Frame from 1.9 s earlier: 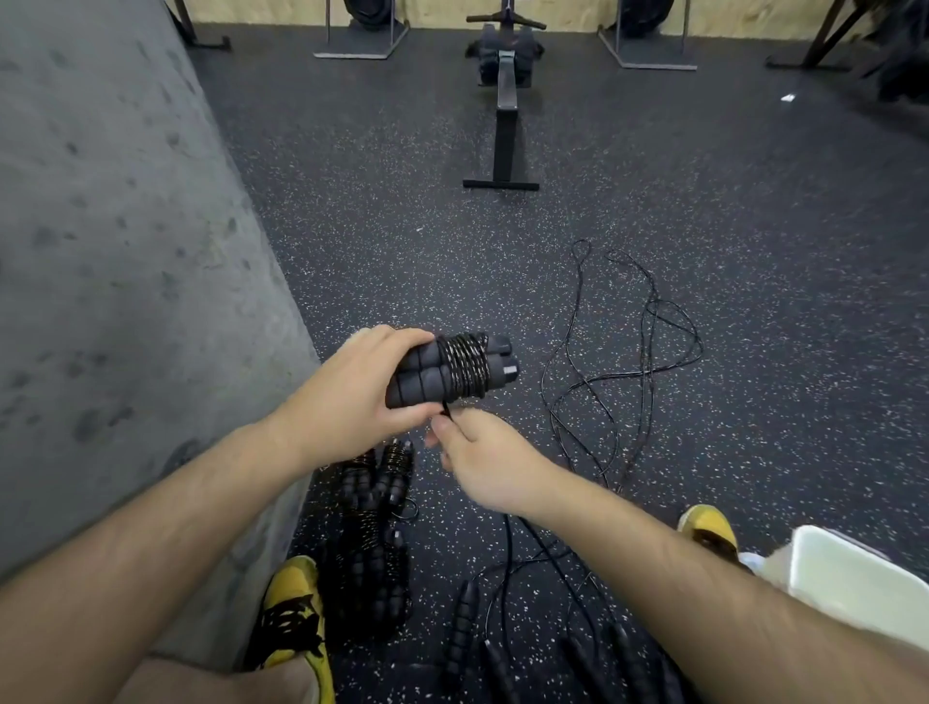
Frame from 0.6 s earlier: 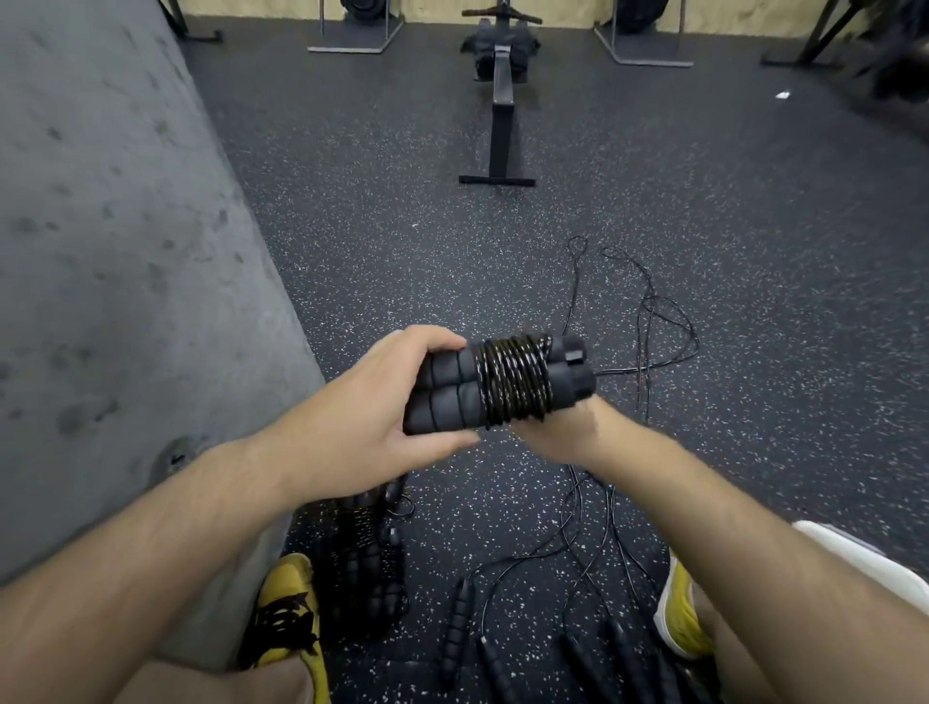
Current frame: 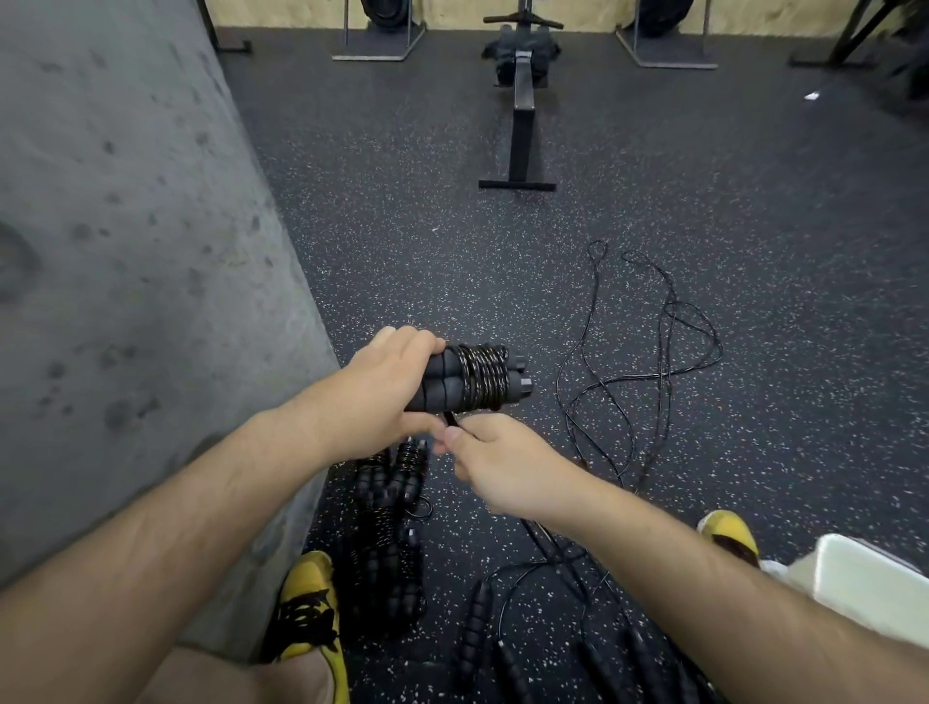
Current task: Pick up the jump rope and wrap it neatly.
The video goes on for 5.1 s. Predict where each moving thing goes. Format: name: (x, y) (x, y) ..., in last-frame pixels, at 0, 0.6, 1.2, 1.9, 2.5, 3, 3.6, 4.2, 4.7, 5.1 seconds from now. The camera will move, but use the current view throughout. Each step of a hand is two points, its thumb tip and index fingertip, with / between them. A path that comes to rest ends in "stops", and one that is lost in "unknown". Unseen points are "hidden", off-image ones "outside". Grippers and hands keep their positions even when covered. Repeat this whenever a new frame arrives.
black jump rope with foam handles: (467, 377) (529, 440) (475, 333) (434, 299) (441, 309) (424, 298) (427, 295) (432, 294) (444, 302) (451, 303)
left hand: (451, 434)/(437, 352) (505, 483)/(500, 407) (495, 384)/(451, 313) (435, 315)/(417, 234) (425, 309)/(447, 268) (409, 292)/(430, 253) (414, 290)/(430, 256) (424, 302)/(432, 256) (434, 315)/(447, 269) (461, 332)/(455, 279)
right hand: (450, 427)/(443, 464) (522, 365)/(530, 371) (466, 411)/(456, 429) (438, 387)/(456, 343) (506, 337)/(501, 320) (480, 371)/(460, 300) (471, 387)/(466, 292) (489, 351)/(479, 345) (479, 360)/(479, 361) (465, 356)/(451, 351)

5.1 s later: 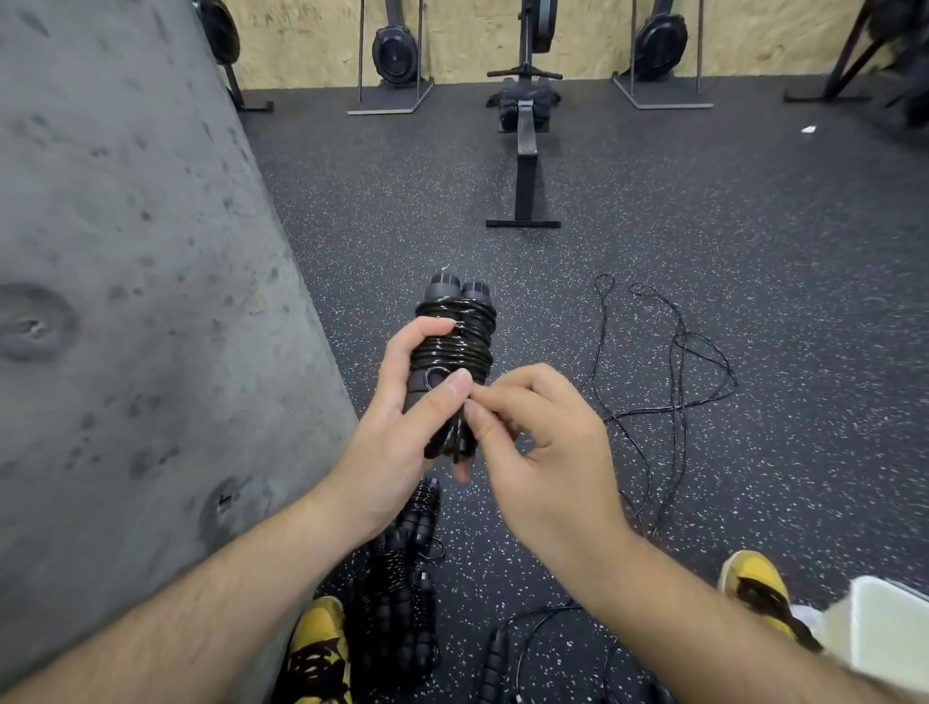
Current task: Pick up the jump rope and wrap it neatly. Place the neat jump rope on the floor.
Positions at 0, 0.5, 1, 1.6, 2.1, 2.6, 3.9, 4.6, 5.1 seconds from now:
black jump rope with foam handles: (456, 353) (465, 372) (461, 399) (456, 374) (472, 370) (451, 377) (449, 554) (450, 564) (450, 564)
black jump rope with foam handles: (495, 668) (495, 668) (495, 668) (495, 668) (495, 668) (495, 668) (495, 668) (551, 649) (569, 660)
left hand: (466, 380)/(460, 330) (490, 425)/(493, 365) (500, 433)/(495, 375) (476, 461)/(487, 363) (487, 440)/(492, 361) (464, 458)/(483, 369) (450, 592)/(450, 555) (540, 643)/(531, 596) (564, 651)/(570, 656)
right hand: (470, 403)/(457, 398) (473, 408)/(450, 399) (490, 419)/(466, 403) (459, 423)/(477, 400) (503, 405)/(500, 389) (453, 440)/(477, 381) (465, 591)/(466, 563) (580, 662)/(576, 649) (559, 622)/(566, 629)

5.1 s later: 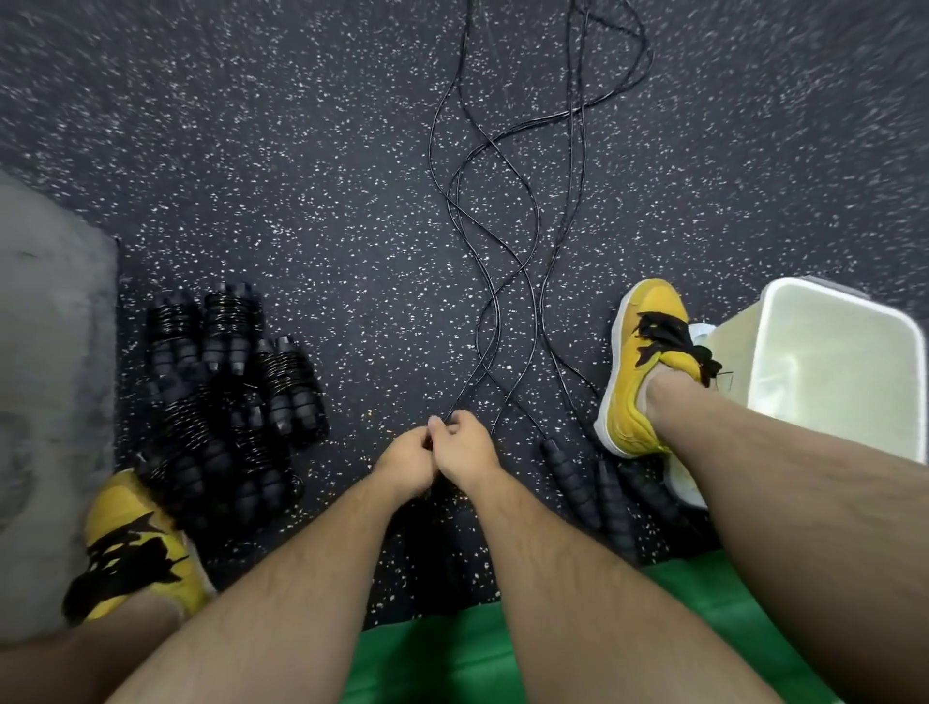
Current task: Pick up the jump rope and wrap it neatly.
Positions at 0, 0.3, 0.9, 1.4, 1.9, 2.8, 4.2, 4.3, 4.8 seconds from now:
black jump rope with foam handles: (440, 464) (408, 465) (415, 456) (382, 431) (389, 404) hidden hidden hidden hidden
left hand: (443, 445)/(451, 447) (397, 440)/(412, 436) (410, 372)/(427, 381) (366, 357)/(385, 369) (381, 353)/(407, 370) outside unknown
right hand: (434, 418)/(447, 419) (408, 369)/(403, 374) (421, 322)/(406, 345) (380, 432)/(381, 442) (413, 308)/(393, 334) outside (152, 23)/outside outside/(129, 45) unknown

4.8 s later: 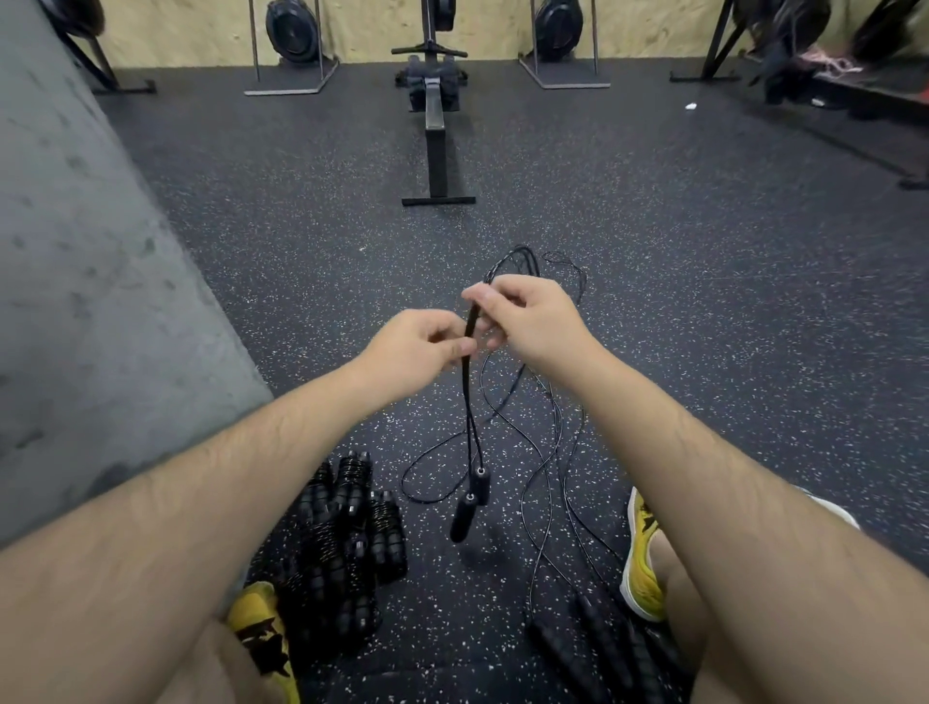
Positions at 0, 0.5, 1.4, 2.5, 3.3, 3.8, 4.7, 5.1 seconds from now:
black jump rope with foam handles: (470, 421) (454, 420) (460, 420) (444, 391) (442, 385) (435, 362) (455, 343) (461, 321)
left hand: (471, 346)/(471, 353) (453, 290)/(471, 295) (455, 306)/(476, 322) (459, 289)/(463, 296) (475, 347)/(475, 281) (441, 287)/(445, 275) (462, 390)/(442, 307) (473, 362)/(435, 293)
right hand: (478, 293)/(479, 318) (459, 336)/(462, 349) (462, 315)/(474, 338) (441, 336)/(450, 342) (459, 295)/(471, 319) (453, 320)/(462, 291) (462, 389)/(460, 315) (473, 353)/(484, 299)

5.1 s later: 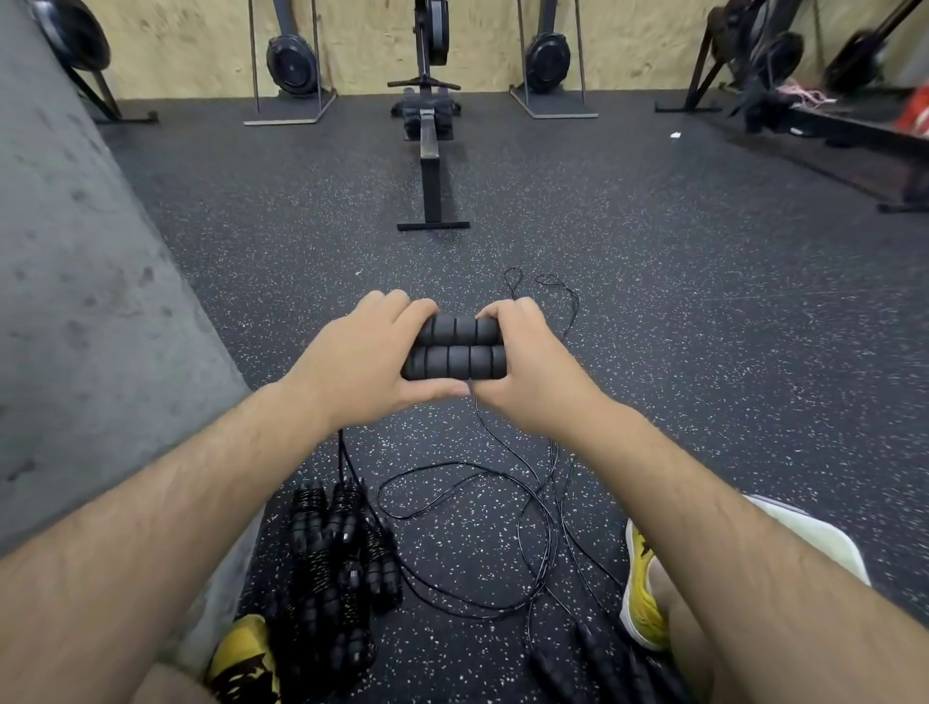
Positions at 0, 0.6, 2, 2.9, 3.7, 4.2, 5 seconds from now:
black jump rope with foam handles: (454, 348) (453, 312) (406, 352) (414, 342) (417, 393) (427, 351) (412, 369)
left hand: (467, 388)/(429, 321) (458, 348)/(462, 263) (410, 388)/(416, 300) (417, 371)/(405, 307) (411, 422)/(401, 358) (432, 392)/(418, 323) (410, 397)/(382, 338)
right hand: (467, 379)/(477, 326) (401, 392)/(426, 347) (441, 349)/(446, 362) (464, 340)/(476, 361) (473, 343)/(467, 340) (464, 367)/(442, 369) (448, 350)/(462, 350)

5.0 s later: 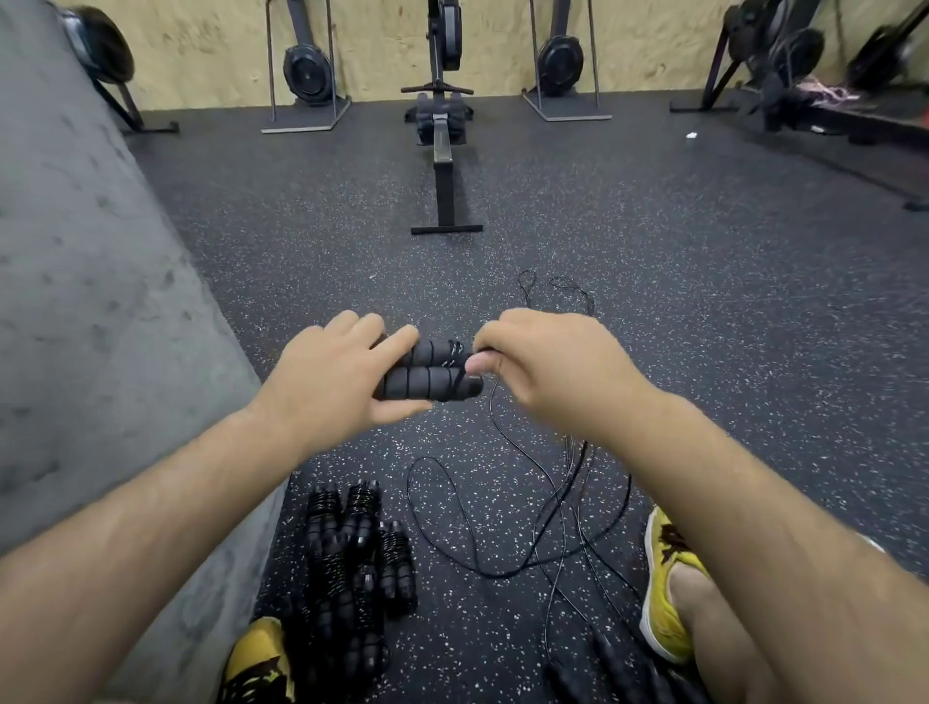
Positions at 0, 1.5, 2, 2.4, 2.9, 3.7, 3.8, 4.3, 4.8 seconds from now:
black jump rope with foam handles: (430, 372) (451, 377) (482, 375) (453, 309) (445, 315) (434, 312) (423, 311) (443, 370) (484, 383)
left hand: (427, 400)/(399, 340) (455, 410)/(425, 350) (476, 418)/(477, 340) (448, 346)/(432, 262) (431, 349)/(420, 281) (420, 348)/(409, 281) (407, 349)/(396, 281) (429, 395)/(430, 332) (467, 420)/(471, 321)
right hand: (467, 352)/(480, 353) (480, 368)/(498, 374) (509, 348)/(505, 351) (449, 354)/(443, 391) (457, 366)/(454, 404) (461, 360)/(457, 405) (457, 371)/(456, 419) (482, 334)/(493, 345) (492, 370)/(484, 376)

